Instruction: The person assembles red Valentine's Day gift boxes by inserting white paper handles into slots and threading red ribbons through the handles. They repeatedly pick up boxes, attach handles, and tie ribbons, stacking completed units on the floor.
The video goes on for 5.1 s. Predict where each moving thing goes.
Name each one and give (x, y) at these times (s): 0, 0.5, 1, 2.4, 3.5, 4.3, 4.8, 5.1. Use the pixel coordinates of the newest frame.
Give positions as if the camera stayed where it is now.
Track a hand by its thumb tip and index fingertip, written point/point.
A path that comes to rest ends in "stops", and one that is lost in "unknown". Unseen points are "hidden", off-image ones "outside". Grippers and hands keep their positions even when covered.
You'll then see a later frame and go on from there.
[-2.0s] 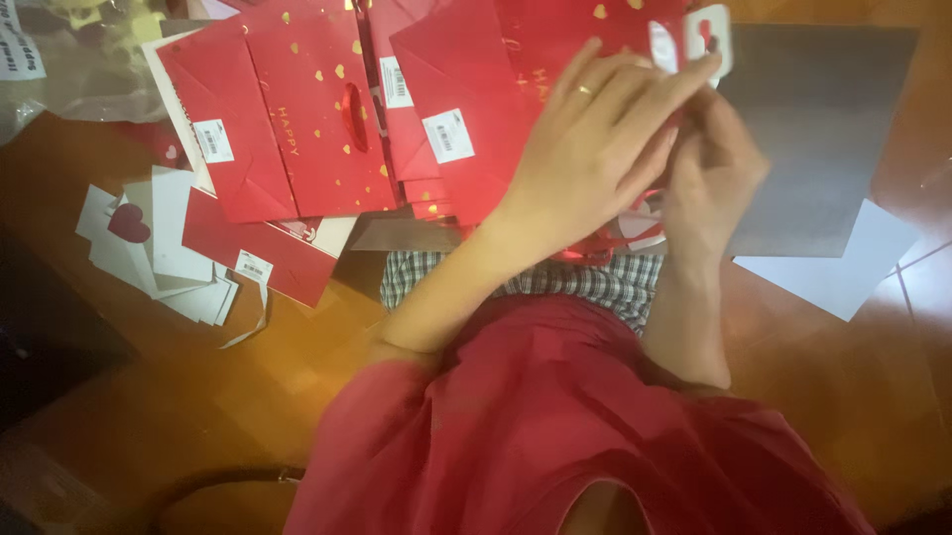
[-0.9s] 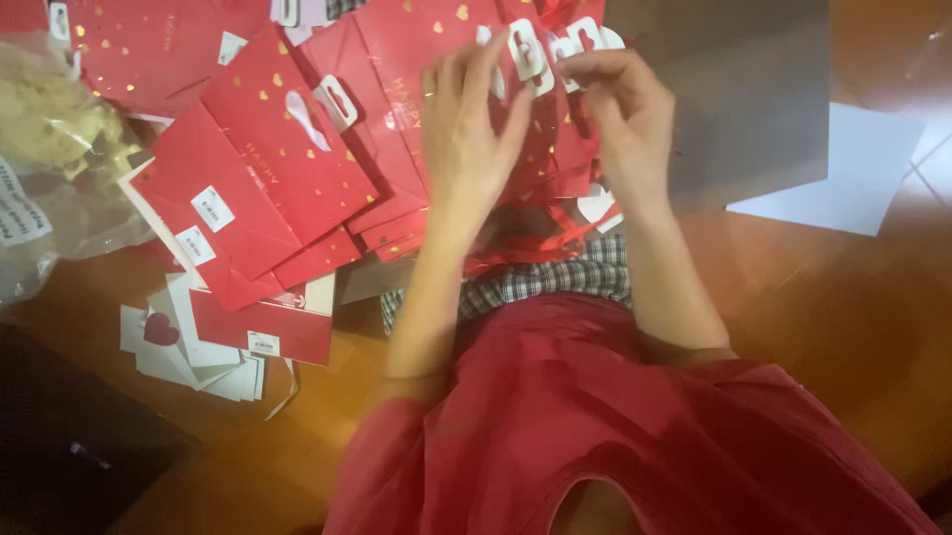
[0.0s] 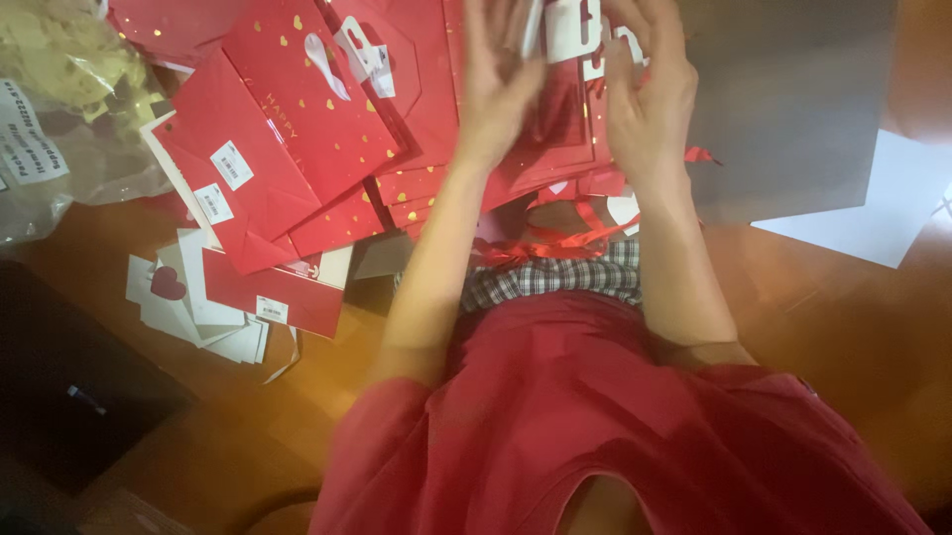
red gift bag with gold hearts: (431, 82) (419, 80) (417, 78) (423, 84) (427, 86) (488, 90) (451, 89) (444, 80)
left hand: (546, 58)/outside (506, 69)/outside (495, 39)/outside (503, 99)/(480, 13) (496, 142)/(456, 22) (542, 152)/(474, 65) (593, 80)/outside (574, 90)/(529, 1)
right hand: (618, 46)/outside (609, 59)/outside (581, 93)/(560, 46) (571, 118)/(598, 41) (594, 99)/(555, 18) (657, 45)/(668, 5) (622, 69)/(599, 51) (644, 87)/(612, 73)

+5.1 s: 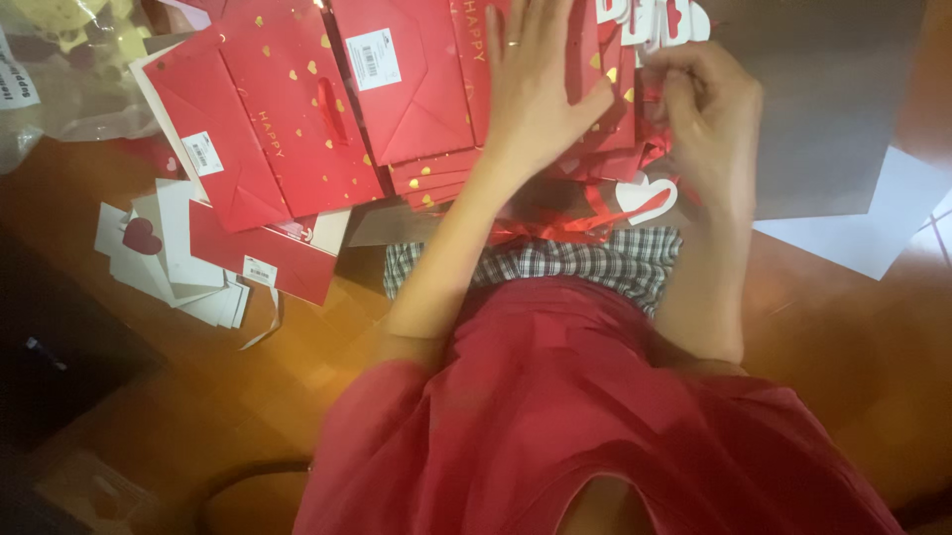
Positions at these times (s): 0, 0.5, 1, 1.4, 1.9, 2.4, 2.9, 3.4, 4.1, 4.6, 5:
red gift bag with gold hearts: (469, 52) (457, 68) (449, 71) (470, 34) (470, 34) (470, 34) (470, 34) (470, 34) (473, 16) (470, 18) (478, 12)
red satin ribbon: hidden (540, 238) (529, 227) (567, 32) (588, 39) (571, 22) (560, 108) (702, 175) (578, 101) (587, 90) (563, 40)
left hand: (601, 79)/outside (549, 58)/(535, 17) (564, 45)/(557, 11) outside (573, 34)/outside outside (587, 18)/(588, 76) (635, 59)/outside (557, 64)/(562, 30) (568, 73)/(574, 48) (537, 39)/(538, 29)
right hand: (676, 83)/(647, 65) (541, 237)/(534, 225) (595, 217)/(581, 223) (599, 13)/outside (618, 13)/(613, 9) (634, 22)/outside (631, 5)/outside (805, 58)/(781, 79) (608, 55)/(609, 47) (606, 68)/(616, 57) (595, 32)/(623, 22)

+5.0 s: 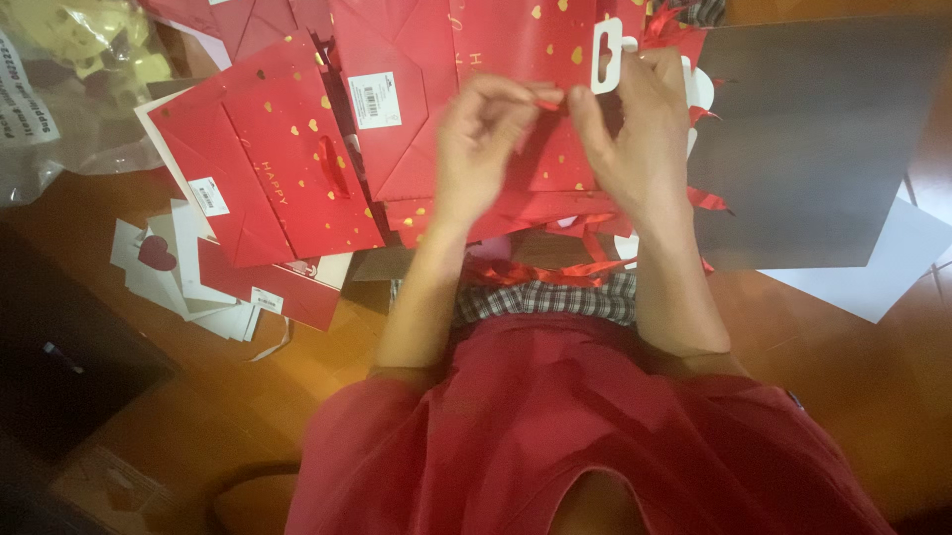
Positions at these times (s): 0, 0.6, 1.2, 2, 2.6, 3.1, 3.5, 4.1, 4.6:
red satin ribbon: (547, 104) (518, 118) (549, 121) (555, 128) (617, 47) (593, 78) (584, 71) (597, 81) (610, 64)
left hand: (524, 103)/(525, 94) (476, 45)/(487, 24) (544, 50)/(537, 40) (557, 44)/(552, 48) (609, 116)/(564, 10) (577, 91)/(564, 18) (570, 117)/(562, 45) (572, 123)/(561, 43) (573, 120)/(571, 43)
right hand: (578, 97)/(603, 88) (588, 103)/(599, 57) (581, 108)/(582, 38) (594, 59)/(586, 39) (693, 29)/(692, 25) (615, 102)/(599, 115) (593, 121)/(582, 127) (638, 111)/(638, 41) (633, 112)/(636, 66)

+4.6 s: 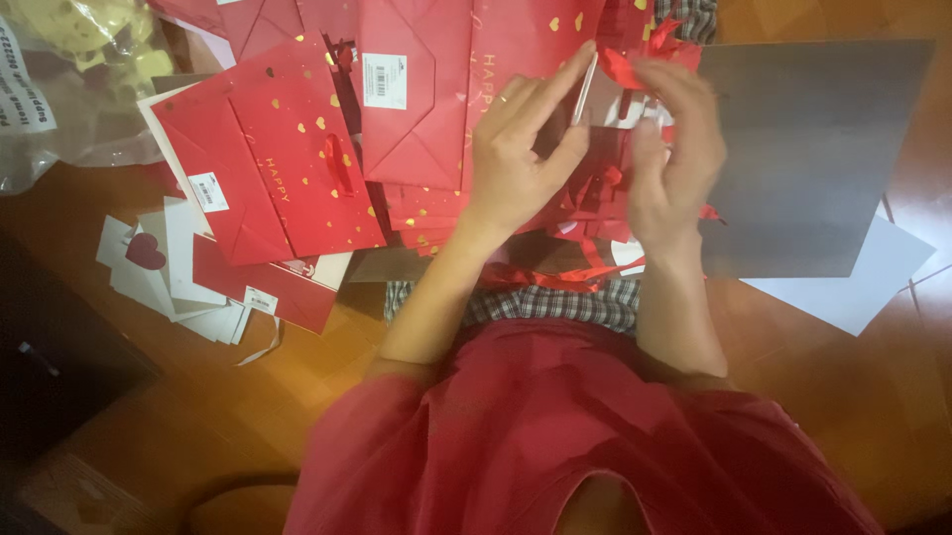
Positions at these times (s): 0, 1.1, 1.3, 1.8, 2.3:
red gift bag with gold hearts: (476, 82) (485, 76) (480, 77) (505, 88) (492, 86)
red satin ribbon: (619, 68) hidden hidden (614, 79) (612, 101)
left hand: (581, 123)/(583, 46) (600, 170)/(585, 69) (581, 165)/(573, 67) (607, 158)/(605, 107) (645, 240)/(611, 237)
right hand: (641, 116)/(644, 71) (689, 110)/(656, 96) (672, 112)/(641, 96) (636, 143)/(674, 65) (650, 118)/(701, 65)

